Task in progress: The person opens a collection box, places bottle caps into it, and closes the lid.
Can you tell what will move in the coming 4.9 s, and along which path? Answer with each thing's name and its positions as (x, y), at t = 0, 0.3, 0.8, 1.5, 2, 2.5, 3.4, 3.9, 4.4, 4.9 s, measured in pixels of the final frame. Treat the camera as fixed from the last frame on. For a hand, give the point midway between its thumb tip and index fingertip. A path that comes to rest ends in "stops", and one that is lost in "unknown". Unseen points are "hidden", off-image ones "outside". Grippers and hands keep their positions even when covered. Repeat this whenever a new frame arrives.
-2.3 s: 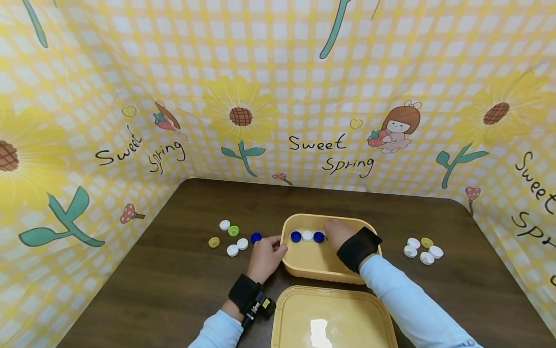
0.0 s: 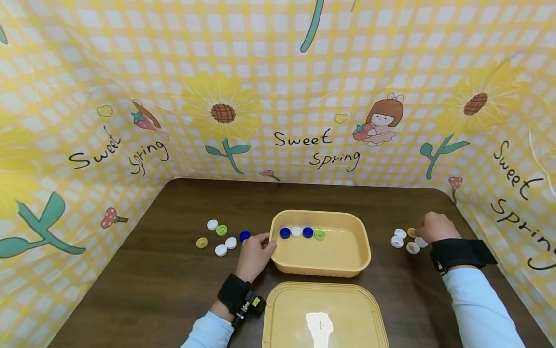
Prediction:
white bottle cap: (421, 242) (421, 242) (420, 240) (419, 241) (416, 230) (393, 217) (340, 221) (328, 229) (329, 236) (329, 236)
right hand: (406, 232) (409, 237) (409, 241) (410, 242) (407, 232) (386, 218) (334, 221) (323, 227) (323, 231) (321, 232)

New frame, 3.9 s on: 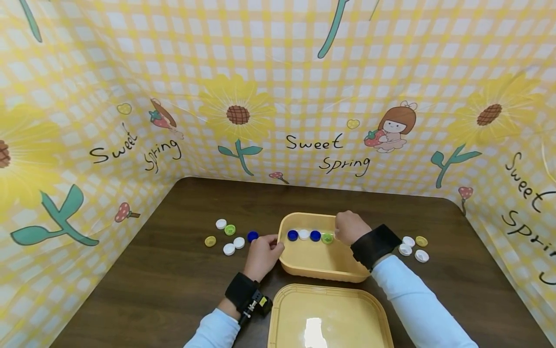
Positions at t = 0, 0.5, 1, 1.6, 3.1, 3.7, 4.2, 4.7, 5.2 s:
right hand: (332, 230) (331, 234) (329, 235) (329, 233) (382, 219) (411, 245) (409, 254) stops

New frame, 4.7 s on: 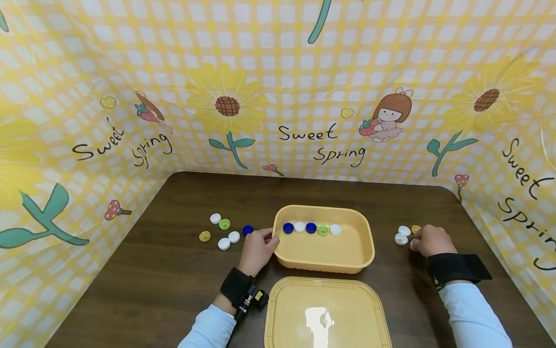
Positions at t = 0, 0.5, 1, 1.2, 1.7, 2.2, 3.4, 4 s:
white bottle cap: (414, 245) (414, 245) (411, 228) (400, 219) (361, 210) (327, 216) hidden hidden
right hand: (403, 247) (403, 246) (396, 226) (385, 218) (348, 210) (315, 221) (278, 242) (273, 243)

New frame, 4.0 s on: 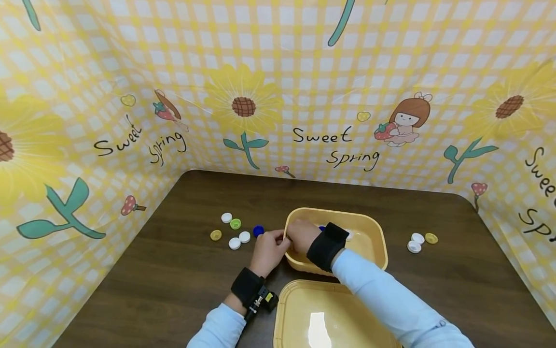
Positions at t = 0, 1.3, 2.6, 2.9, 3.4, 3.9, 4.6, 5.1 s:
right hand: (284, 245) (287, 239) (368, 214) (399, 218) (416, 232) stops

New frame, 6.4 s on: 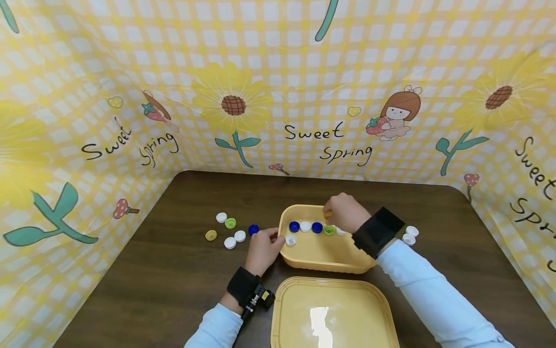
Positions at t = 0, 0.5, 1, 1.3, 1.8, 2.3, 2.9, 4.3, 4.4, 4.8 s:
yellow bottle cap: (328, 213) (310, 228) hidden hidden hidden hidden (303, 238) stops
right hand: (315, 220) (301, 233) (296, 238) (294, 240) (292, 238) (292, 238) (299, 233) (398, 240) stops

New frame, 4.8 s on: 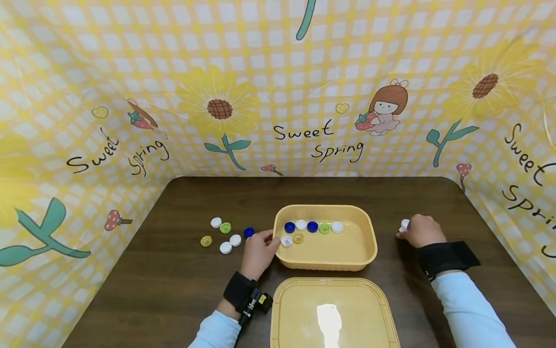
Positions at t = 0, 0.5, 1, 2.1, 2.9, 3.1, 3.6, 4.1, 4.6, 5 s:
white bottle cap: (402, 231) (401, 228) (402, 229) (375, 210) (324, 217) (315, 222) (308, 233) stops
right hand: (392, 237) (391, 233) (391, 233) (362, 212) (314, 219) (306, 225) (302, 236) stops

